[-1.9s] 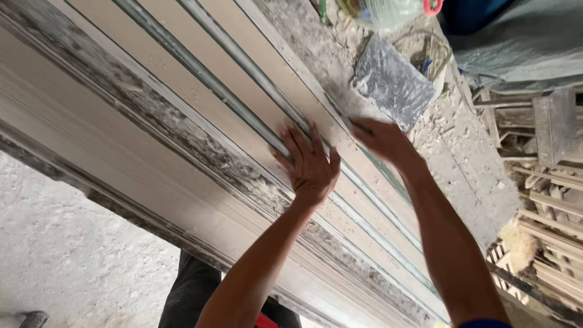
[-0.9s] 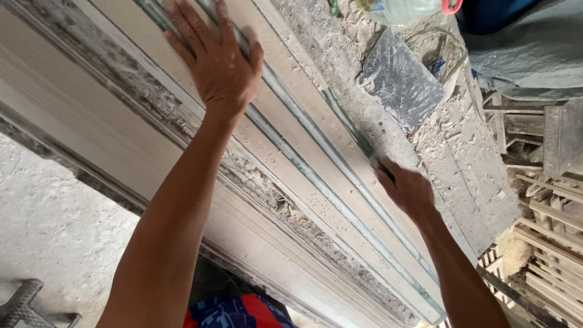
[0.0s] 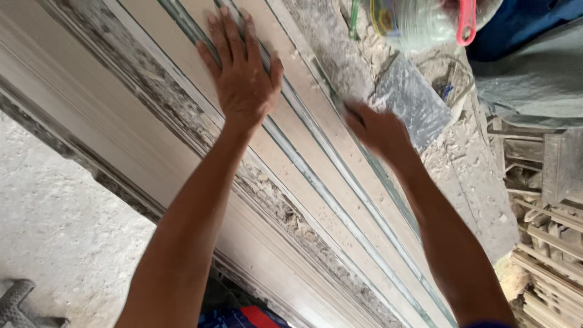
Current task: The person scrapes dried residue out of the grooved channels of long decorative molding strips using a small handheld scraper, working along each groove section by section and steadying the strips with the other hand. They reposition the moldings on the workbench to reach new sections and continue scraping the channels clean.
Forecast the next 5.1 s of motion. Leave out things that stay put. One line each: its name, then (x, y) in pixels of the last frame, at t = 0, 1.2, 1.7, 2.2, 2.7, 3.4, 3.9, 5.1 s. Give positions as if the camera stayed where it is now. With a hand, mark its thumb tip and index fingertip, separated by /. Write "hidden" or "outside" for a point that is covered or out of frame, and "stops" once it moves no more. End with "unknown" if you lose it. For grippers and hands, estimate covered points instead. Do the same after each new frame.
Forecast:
small metal hand scraper: (351, 112) (358, 132) (365, 147) (302, 31) (302, 17) (316, 59) (305, 43) (280, 4)
left hand: (275, 52)/(246, 19) (275, 53)/(249, 19) (275, 54)/(249, 20) (278, 57)/(252, 18) outside outside outside outside
right hand: (349, 120)/(350, 106) (345, 127)/(350, 111) (355, 146)/(359, 128) (296, 48)/(305, 38) (300, 32)/(307, 28) (311, 66)/(317, 54) (300, 53)/(306, 38) outside

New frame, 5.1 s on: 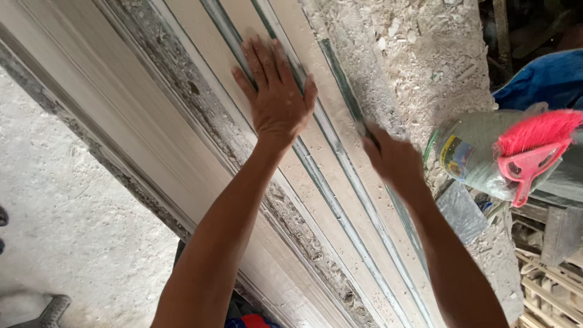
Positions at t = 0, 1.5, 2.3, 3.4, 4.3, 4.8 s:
small metal hand scraper: (370, 137) (345, 97) (310, 34) (355, 107) outside outside
left hand: (308, 72)/(271, 40) (299, 74)/(263, 41) (276, 29)/outside outside outside outside
right hand: (362, 131)/(364, 117) (343, 102)/(345, 96) (309, 49)/(319, 42) (342, 100)/(351, 87) outside outside

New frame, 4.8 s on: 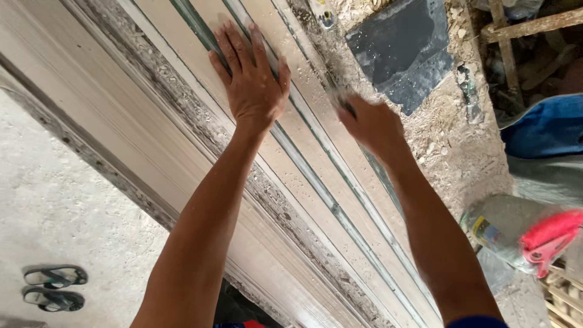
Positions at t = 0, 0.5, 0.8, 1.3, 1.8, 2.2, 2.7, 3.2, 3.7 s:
small metal hand scraper: (345, 106) (354, 142) (306, 73) (301, 57) (300, 75) (331, 108) (308, 67) outside outside
left hand: (281, 57)/(249, 24) (280, 57)/(249, 23) (285, 67)/(252, 32) (286, 85)/(261, 50) outside (231, 1)/outside outside stops
right hand: (341, 111)/(344, 100) (346, 143)/(351, 126) (303, 86)/(310, 67) (302, 69)/(309, 58) (298, 81)/(305, 68) (319, 101)/(327, 87) (302, 69)/(307, 56) outside outside

